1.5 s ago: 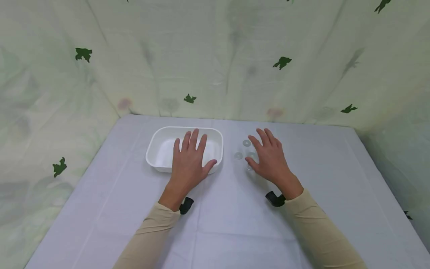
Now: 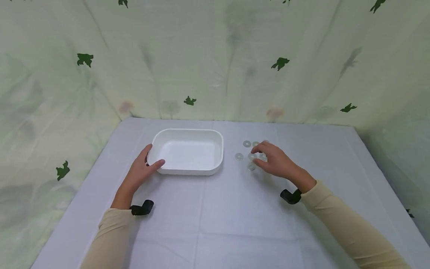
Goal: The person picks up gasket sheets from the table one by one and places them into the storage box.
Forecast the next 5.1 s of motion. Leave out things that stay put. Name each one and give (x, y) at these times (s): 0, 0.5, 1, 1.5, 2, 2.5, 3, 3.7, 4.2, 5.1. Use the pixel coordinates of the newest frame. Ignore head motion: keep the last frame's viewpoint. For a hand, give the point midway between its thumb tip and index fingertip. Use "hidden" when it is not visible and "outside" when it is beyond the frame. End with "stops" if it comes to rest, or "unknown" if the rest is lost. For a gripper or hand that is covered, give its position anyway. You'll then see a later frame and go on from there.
metal washer gasket: (265, 142) (265, 142) (265, 142) (265, 142) (266, 143) (266, 141) (266, 141) (267, 142) (267, 140) (250, 133)
right hand: (247, 157) (259, 148) (265, 142) (266, 141) (259, 142) (260, 142) (259, 142) (260, 143) (260, 141) (242, 135)

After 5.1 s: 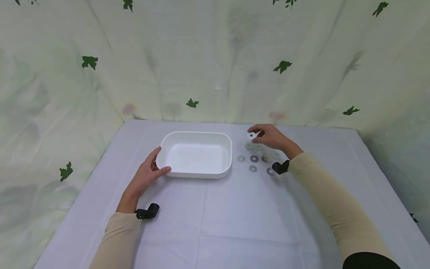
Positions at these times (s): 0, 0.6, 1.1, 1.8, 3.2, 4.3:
metal washer gasket: (252, 135) (234, 134) (215, 137) (203, 140) (196, 145) (200, 159)
right hand: (244, 137) (226, 136) (207, 139) (195, 141) (189, 147) (215, 136)

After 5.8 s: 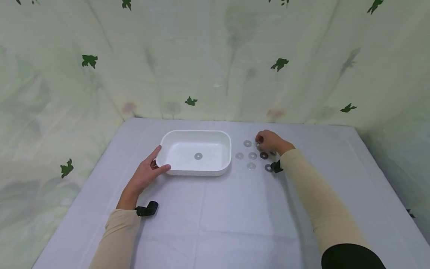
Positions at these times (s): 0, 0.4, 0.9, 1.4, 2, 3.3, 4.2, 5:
metal washer gasket: (257, 144) (258, 144) (257, 142) (252, 135) (232, 134) (193, 137) (188, 140) (187, 141)
right hand: (251, 145) (251, 146) (251, 141) (245, 135) (225, 135) (186, 139) (179, 142) (180, 142)

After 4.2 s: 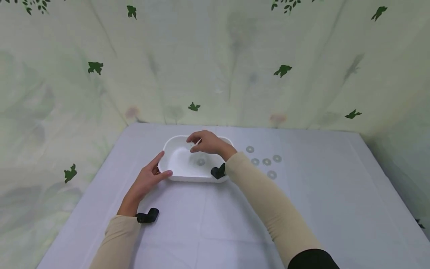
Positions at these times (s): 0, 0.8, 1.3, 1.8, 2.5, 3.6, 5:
metal washer gasket: (191, 145) (190, 146) (193, 155) stops
right hand: (182, 147) (183, 147) (183, 143) (188, 149) (236, 147) (243, 149) (244, 148)

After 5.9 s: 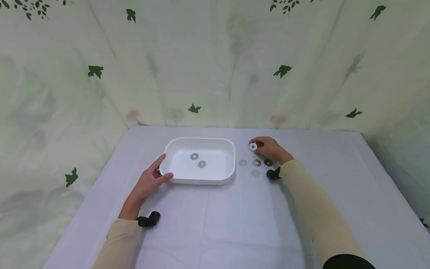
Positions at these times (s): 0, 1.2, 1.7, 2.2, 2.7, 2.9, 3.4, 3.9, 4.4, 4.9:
metal washer gasket: (253, 146) (253, 147) (256, 145) (250, 137) (232, 130) (225, 131) (210, 137) (198, 145) (189, 151) (187, 155)
right hand: (246, 147) (247, 149) (248, 147) (241, 138) (224, 132) (217, 132) (202, 140) (190, 147) (181, 153) (179, 157)

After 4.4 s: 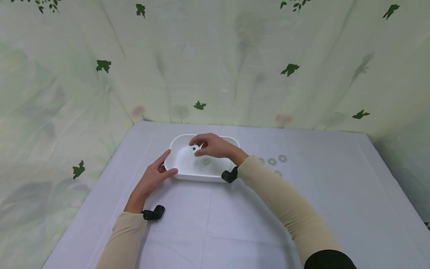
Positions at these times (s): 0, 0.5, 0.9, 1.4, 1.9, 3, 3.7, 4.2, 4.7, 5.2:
metal washer gasket: (194, 148) (192, 152) (192, 150) (193, 149) (197, 162) stops
right hand: (186, 150) (184, 154) (184, 152) (185, 149) (189, 146) (241, 150) (277, 153) stops

